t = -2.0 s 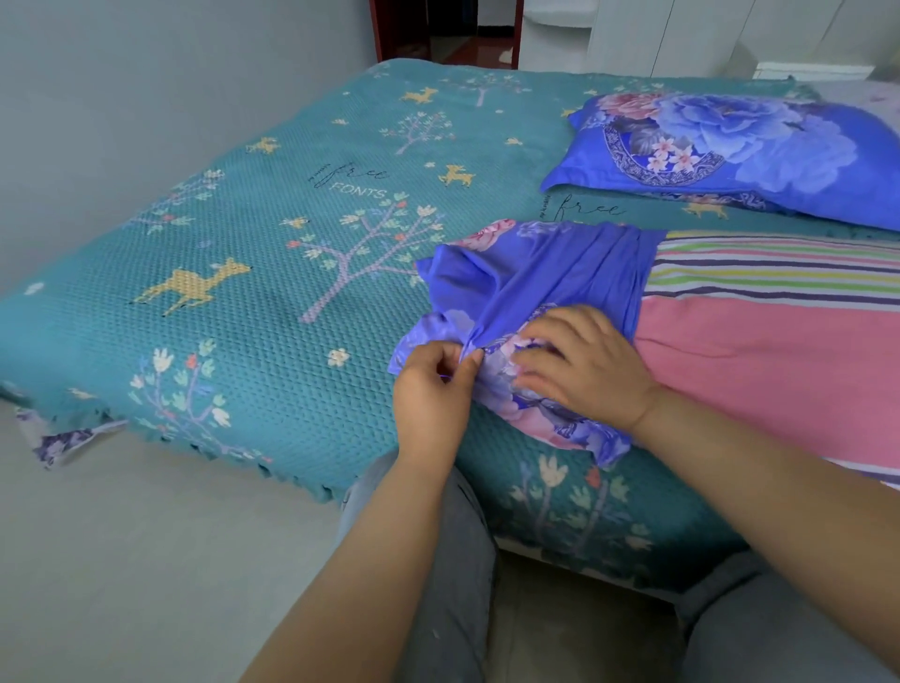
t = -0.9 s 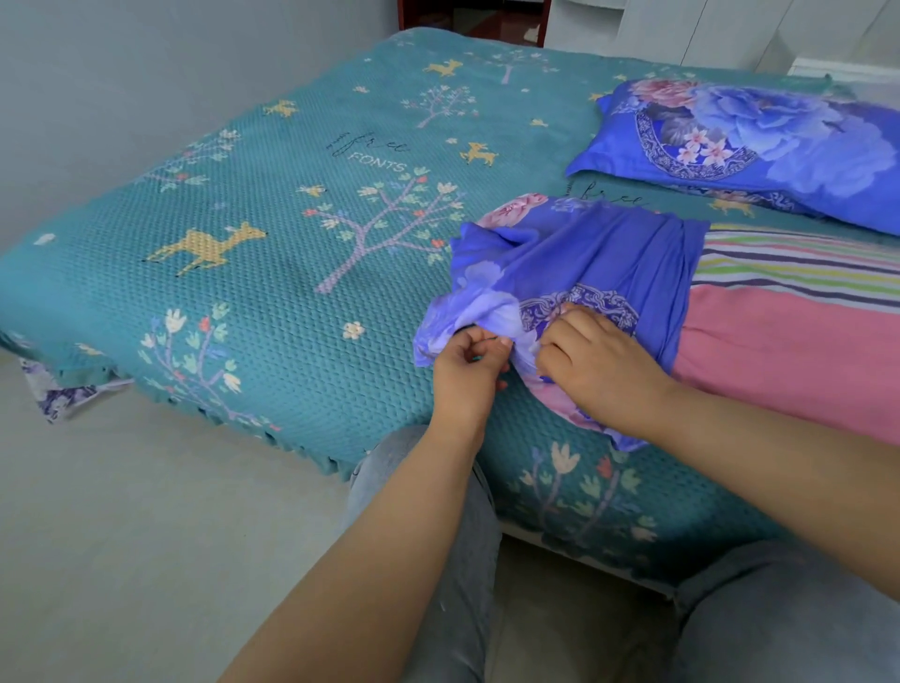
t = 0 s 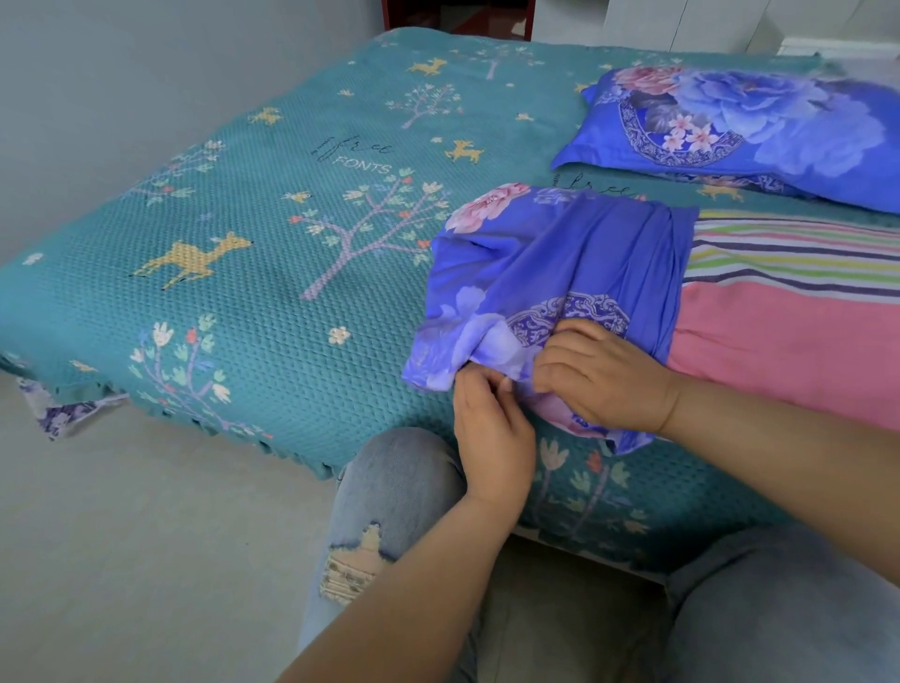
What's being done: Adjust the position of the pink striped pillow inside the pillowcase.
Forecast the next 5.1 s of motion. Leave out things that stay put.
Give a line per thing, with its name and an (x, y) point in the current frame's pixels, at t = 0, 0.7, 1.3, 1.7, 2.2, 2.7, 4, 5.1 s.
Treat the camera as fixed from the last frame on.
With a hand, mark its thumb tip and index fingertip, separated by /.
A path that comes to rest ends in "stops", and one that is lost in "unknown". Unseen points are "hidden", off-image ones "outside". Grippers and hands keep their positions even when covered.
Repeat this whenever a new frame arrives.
pink striped pillow: (780, 317) (798, 315) (803, 323) (810, 324) (819, 329) (824, 331) (891, 324) outside
blue floral pillowcase: (555, 289) (557, 280) (552, 286) (536, 292) (545, 281) (552, 299) (568, 328) (605, 379)
left hand: (496, 383)/(501, 385) (526, 383)/(508, 374) (547, 407)/(542, 413) (515, 343)/(488, 342) (573, 331)/(555, 341) (593, 424)/(583, 433) (535, 209)/(520, 223) (647, 259)/(645, 220)
right hand: (546, 365)/(536, 375) (536, 345)/(528, 349) (536, 352)/(540, 346) (530, 325)/(558, 308) (563, 288)/(567, 297) (562, 307)/(575, 313) (637, 195)/(665, 204) (631, 145)/(622, 161)

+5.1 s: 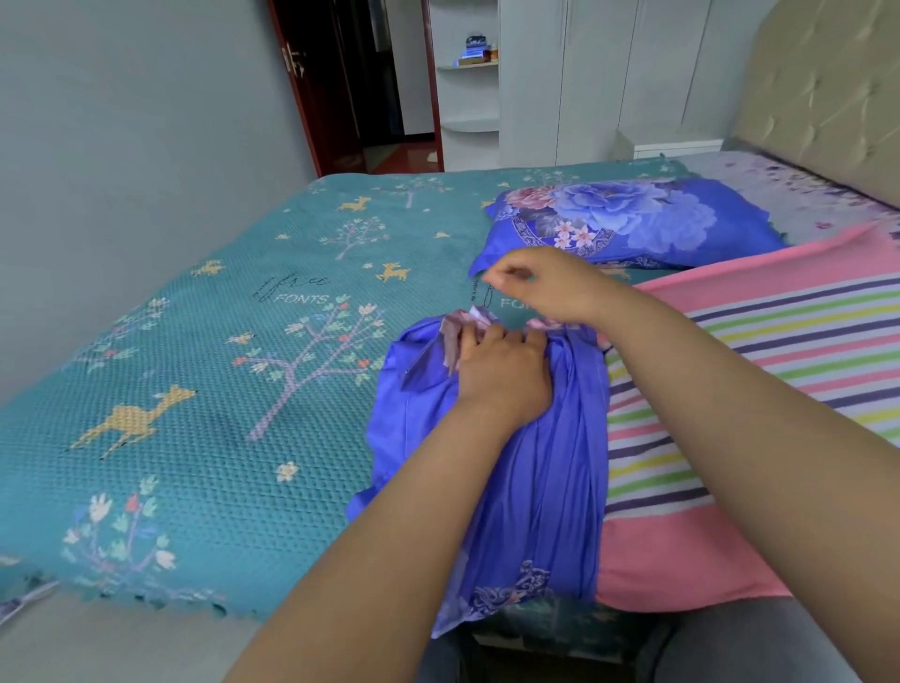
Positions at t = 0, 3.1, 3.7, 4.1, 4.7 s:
pink striped pillow: (766, 373) (756, 409) (740, 400) (780, 374) (807, 375)
blue floral pillowcase: (527, 472) (494, 486) (498, 469) (509, 460) (517, 473)
left hand: (536, 360)/(530, 327) (425, 356)/(425, 356) (456, 335)/(450, 355) (430, 310)/(465, 326) (487, 292)/(492, 298)
right hand: (496, 280)/(496, 289) (498, 334)/(503, 353) (498, 268)/(514, 312) (563, 283)/(611, 287) (577, 308)/(597, 325)

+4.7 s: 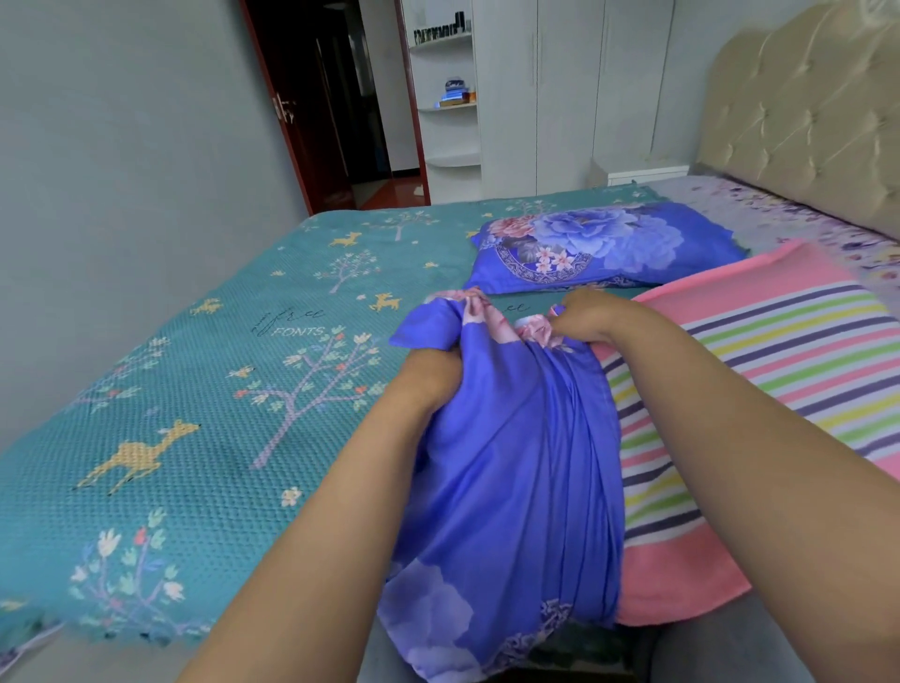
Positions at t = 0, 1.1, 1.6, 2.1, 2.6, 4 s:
pink striped pillow: (752, 373) (761, 321) (758, 291) (673, 376) (626, 358) (568, 364)
blue floral pillowcase: (509, 479) (480, 397) (506, 439) (432, 357) (418, 375) (418, 372)
left hand: (472, 315)/(477, 320) (377, 302)/(386, 296) (492, 272)/(470, 305) (357, 234)/(334, 254) (391, 420)/(378, 418) (369, 415)/(372, 425)
right hand: (555, 326)/(573, 340) (573, 274)/(586, 264) (597, 248)/(619, 247) (574, 245)/(612, 218) (503, 396)/(513, 367) (402, 426)/(381, 425)

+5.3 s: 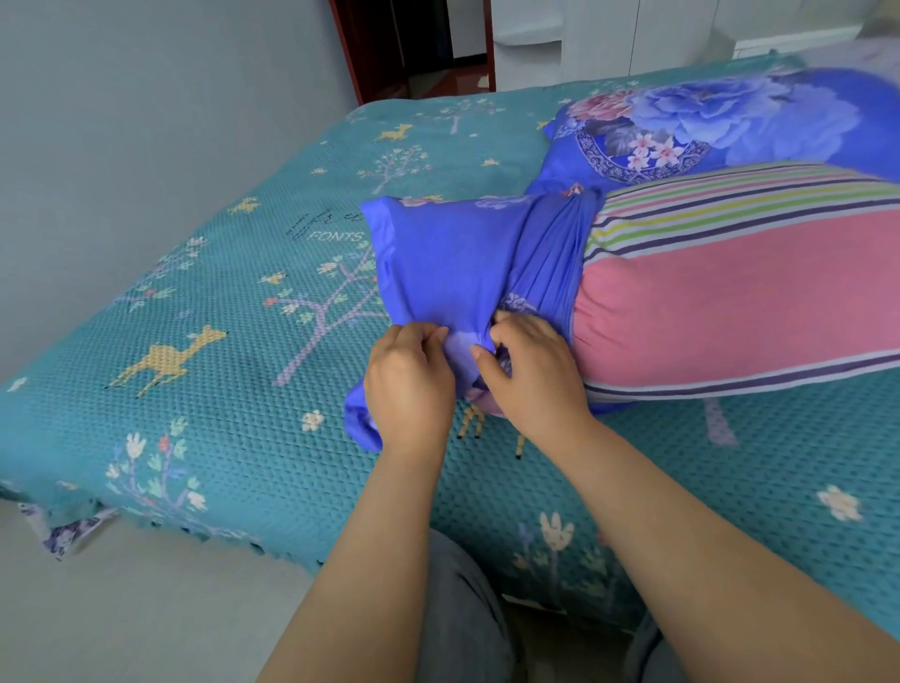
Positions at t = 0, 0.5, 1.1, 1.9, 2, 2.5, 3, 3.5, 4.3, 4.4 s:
pink striped pillow: (710, 289) (715, 284) (727, 287) (738, 287) (743, 288) (725, 295) (693, 286) stops
blue floral pillowcase: (471, 282) (472, 289) (471, 288) (497, 279) (489, 242) (474, 290) stops
left hand: (432, 331)/(433, 336) (415, 331)/(414, 342) (407, 306)/(384, 319) (479, 285)/(465, 305) (529, 276)/(512, 300) (399, 322)/(366, 311) (435, 426)/(443, 412) (449, 366)/(472, 377) (495, 386)/(511, 382) (505, 388)/(505, 390)
right hand: (475, 350)/(497, 353) (497, 353)/(479, 325) (506, 367)/(480, 330) (498, 364)/(488, 333) (478, 373)/(484, 353) (502, 360)/(514, 368) (470, 354)/(481, 380) (484, 350)/(507, 378) (471, 368)/(481, 358) (472, 363)/(481, 366)

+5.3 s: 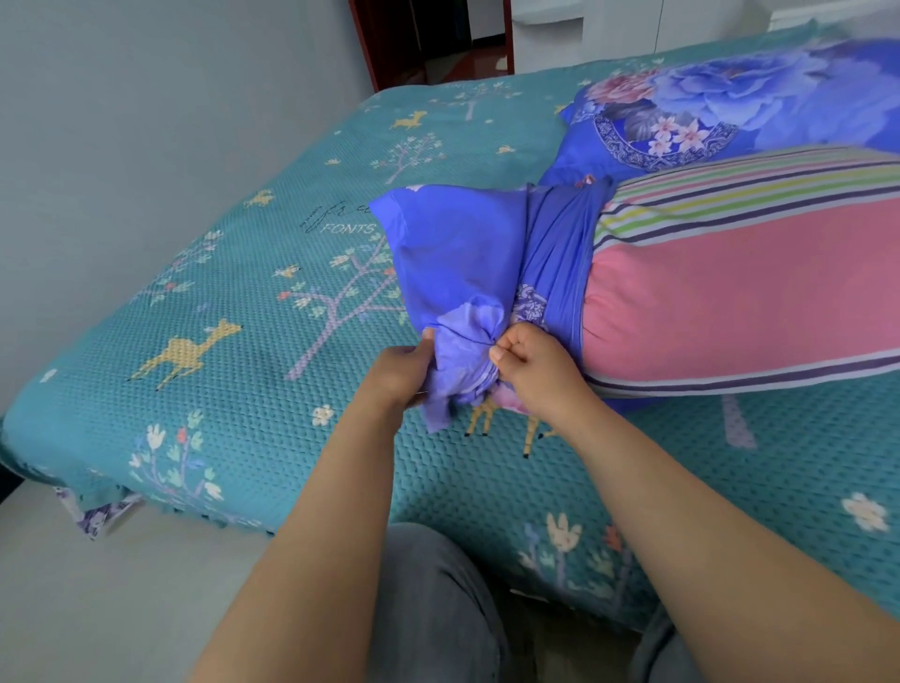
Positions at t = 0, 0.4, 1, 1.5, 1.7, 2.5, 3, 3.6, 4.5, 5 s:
pink striped pillow: (724, 275) (781, 274) (833, 284) (845, 292) (837, 284) (744, 325) (682, 313) (667, 324) (657, 307) (629, 303)
blue floral pillowcase: (489, 282) (499, 278) (508, 266) (487, 314) (471, 316) (415, 311) (412, 299) (403, 302) (404, 279) (395, 284)
left hand: (434, 328)/(433, 364) (412, 292)/(412, 311) (409, 255)/(409, 273) (359, 245)/(340, 269) (456, 354)/(420, 325) (344, 341)/(336, 360) (374, 335)/(364, 349) (369, 373)/(366, 382) (387, 379)/(378, 385) (353, 385)/(339, 360)
right hand: (489, 350)/(497, 359) (565, 346)/(586, 358) (547, 375)/(544, 391) (590, 383)/(586, 401) (583, 368)/(573, 402) (455, 429)/(462, 411) (429, 391)/(421, 376) (420, 395)/(403, 378) (386, 330)/(385, 325) (367, 355)/(377, 354)

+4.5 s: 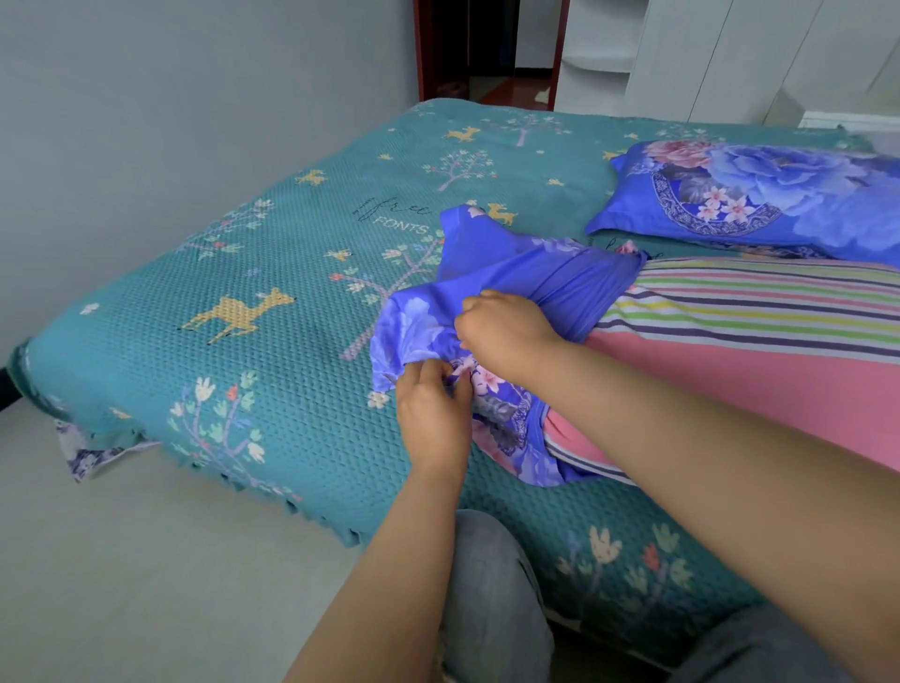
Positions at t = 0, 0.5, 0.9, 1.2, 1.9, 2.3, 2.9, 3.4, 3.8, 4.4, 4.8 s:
pink striped pillow: (738, 359) (727, 352) (725, 356) (726, 354) (723, 352) (729, 357) (753, 381) (789, 394) (810, 399) (821, 398) (823, 399)
blue floral pillowcase: (499, 289) (500, 293) (494, 296) (500, 294) (498, 297) (502, 303) (520, 318) (525, 325) (534, 332) stops
left hand: (464, 376)/(454, 381) (433, 376)/(427, 351) (438, 386)/(434, 390) (433, 382)/(436, 355) (434, 386)/(420, 355) (443, 379)/(448, 369) (452, 350)/(440, 373) (477, 366)/(461, 374) (480, 321)/(471, 332) (484, 312)/(473, 316) (483, 302)/(482, 308)
right hand: (473, 332)/(470, 327) (464, 351)/(476, 352) (473, 357)/(452, 334) (477, 370)/(474, 365) (473, 393)/(492, 378) (524, 376)/(500, 364) (514, 404)/(522, 389) (526, 427)/(526, 416) (575, 449)/(582, 443) (561, 437)/(564, 422) (528, 421)/(535, 432)

